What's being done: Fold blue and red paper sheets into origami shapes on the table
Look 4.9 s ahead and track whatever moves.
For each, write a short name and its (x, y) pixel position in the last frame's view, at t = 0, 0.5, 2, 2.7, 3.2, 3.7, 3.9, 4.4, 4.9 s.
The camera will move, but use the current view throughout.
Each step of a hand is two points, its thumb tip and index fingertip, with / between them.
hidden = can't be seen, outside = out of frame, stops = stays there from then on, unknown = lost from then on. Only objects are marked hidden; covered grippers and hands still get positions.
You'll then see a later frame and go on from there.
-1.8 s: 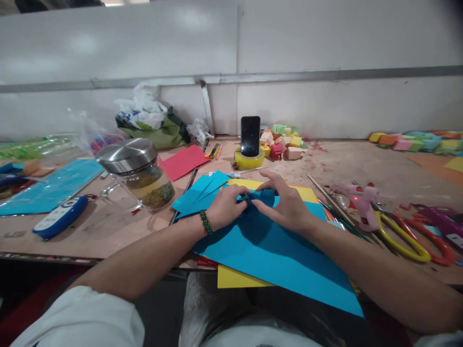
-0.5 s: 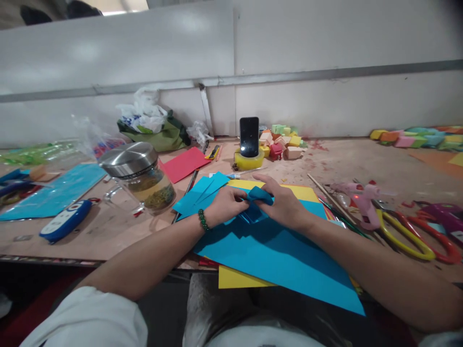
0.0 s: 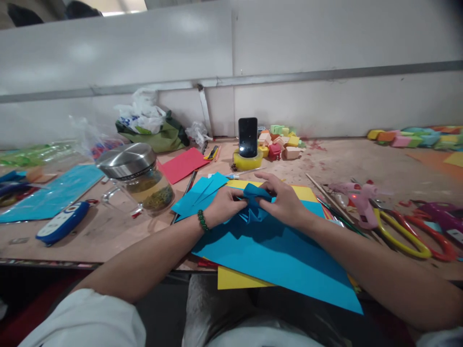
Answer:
creased blue origami paper: (254, 200) (253, 200) (53, 323) (160, 247) (180, 225) (191, 221) (208, 198) (214, 181) (237, 178)
flat blue paper triangle: hidden hidden hidden hidden hidden (230, 177) (252, 189) (268, 199) (262, 195)
left hand: (246, 203)/(252, 206) (247, 201)/(255, 202) (77, 271)/(117, 273) (169, 231)/(163, 239) (179, 211)/(181, 218) (216, 203)/(212, 203) (218, 178)/(222, 186) (213, 175)/(215, 173) (236, 170)/(235, 176)
right hand: (259, 199)/(252, 176) (258, 193)/(254, 176) (252, 212)/(248, 211) (249, 208)/(250, 207) (253, 204)/(254, 209) (263, 193)/(251, 193) (263, 184)/(265, 185) (281, 174)/(280, 175) (270, 202)/(271, 188)

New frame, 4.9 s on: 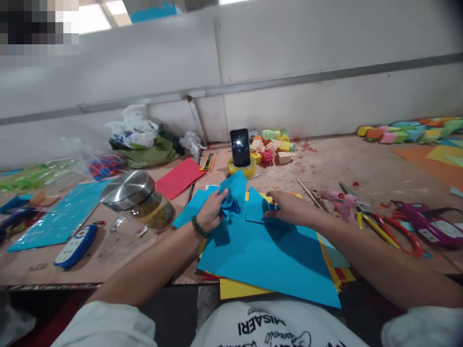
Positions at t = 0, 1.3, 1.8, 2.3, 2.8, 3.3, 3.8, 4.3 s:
creased blue origami paper: (232, 195) (257, 194) (253, 202) (242, 196) (249, 195) (244, 190) (242, 191) (245, 197)
left hand: (231, 187)/(230, 194) (244, 196)/(247, 203) (252, 205)/(250, 209) (234, 189)/(240, 195) (239, 206)/(235, 189) (237, 192)/(235, 183) (233, 189)/(233, 186) (235, 193)/(235, 189)
right hand: (264, 213)/(265, 198) (266, 192)/(269, 181) (261, 200)/(264, 185) (258, 202)/(255, 190) (265, 199)/(260, 185) (261, 200)/(258, 195) (267, 211)/(254, 202) (273, 206)/(264, 195)

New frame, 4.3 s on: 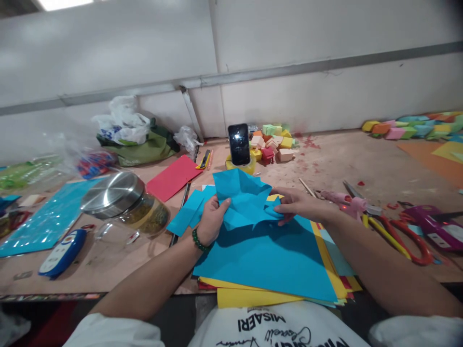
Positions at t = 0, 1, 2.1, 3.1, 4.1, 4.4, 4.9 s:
creased blue origami paper: (245, 200) (259, 236) (260, 224) (259, 226) (252, 235) (249, 231) (250, 235)
flat blue paper triangle: hidden (256, 202) (256, 202) (256, 202) (258, 199) (235, 200) hidden
left hand: (234, 197)/(233, 191) (241, 250)/(248, 249) (244, 227)/(248, 214) (244, 231)/(252, 227) (242, 209)/(233, 212) (237, 205)/(227, 209) (236, 206)/(226, 213)
right hand: (274, 210)/(264, 197) (276, 250)/(272, 252) (273, 245)/(261, 236) (270, 230)/(266, 231) (252, 192)/(259, 190) (246, 208)/(258, 213) (248, 217)/(257, 226)

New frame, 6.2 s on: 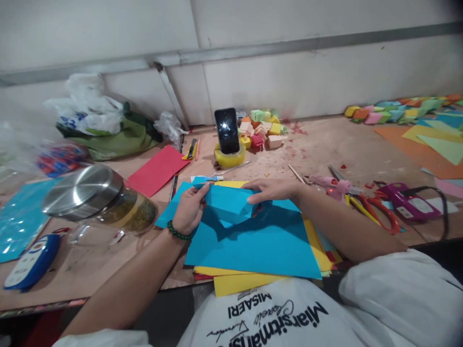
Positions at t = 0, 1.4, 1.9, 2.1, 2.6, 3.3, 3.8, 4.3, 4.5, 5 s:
creased blue origami paper: (230, 204) (230, 200) (231, 203) (233, 200) (235, 202) (246, 227) (233, 234) (230, 226) stops
left hand: (211, 182)/(211, 182) (206, 182)/(207, 183) (207, 187)/(211, 184) (209, 188)/(209, 182) (203, 188)/(209, 195) (238, 216)/(239, 202) (241, 223)/(228, 227) (238, 210)/(212, 215) (236, 212)/(210, 216) (234, 208)/(213, 217)
right hand: (245, 202)/(236, 197) (240, 189)/(235, 181) (235, 204)/(244, 199) (236, 201)/(243, 197) (239, 205)/(247, 203) (242, 216)/(249, 215) (245, 215)/(244, 216) (252, 215)/(246, 200) (250, 214)/(243, 200) (244, 203)/(238, 197)

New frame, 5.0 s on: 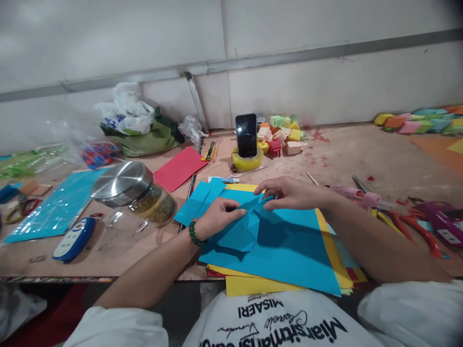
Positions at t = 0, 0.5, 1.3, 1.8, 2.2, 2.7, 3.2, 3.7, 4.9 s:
creased blue origami paper: (243, 226) (243, 227) (245, 231) (250, 205) (297, 169) (305, 184) stops
red paper sheet: (179, 169) (179, 169) (179, 169) (179, 169) (179, 169) (176, 170) (192, 134) (268, 227) (320, 285)
left hand: (251, 210)/(229, 216) (250, 209)/(231, 216) (253, 210)/(235, 217) (237, 192)/(227, 204) (249, 215)/(247, 196) (209, 164)/(202, 158) (190, 140)/(192, 143) (233, 203)/(225, 187) (233, 216)/(215, 192)
right hand: (261, 205)/(255, 199) (250, 196)/(265, 193) (248, 187)/(248, 181) (263, 185)/(263, 169) (299, 160)/(306, 146) (270, 221)/(260, 201) (304, 237)/(296, 221) (284, 286)/(320, 234) (373, 270)/(353, 234)

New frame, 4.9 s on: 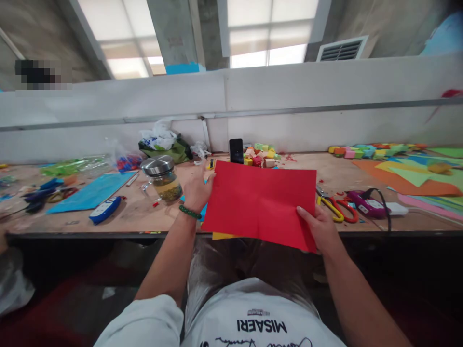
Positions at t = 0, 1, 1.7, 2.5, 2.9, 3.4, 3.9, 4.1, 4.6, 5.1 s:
red paper sheet: (262, 204) (246, 201) (246, 202) (245, 188) (244, 183) stops
left hand: (220, 171)/(212, 165) (241, 231)/(252, 228) (226, 214)/(220, 200) (222, 199)/(208, 179) (230, 182)/(228, 184) (228, 181)/(226, 185) stops
right hand: (296, 205)/(292, 196) (283, 219)/(281, 220) (265, 202)/(278, 207) (260, 186)/(260, 186) (259, 182)/(259, 183) (258, 180)/(262, 190) (260, 178)/(259, 183) stops

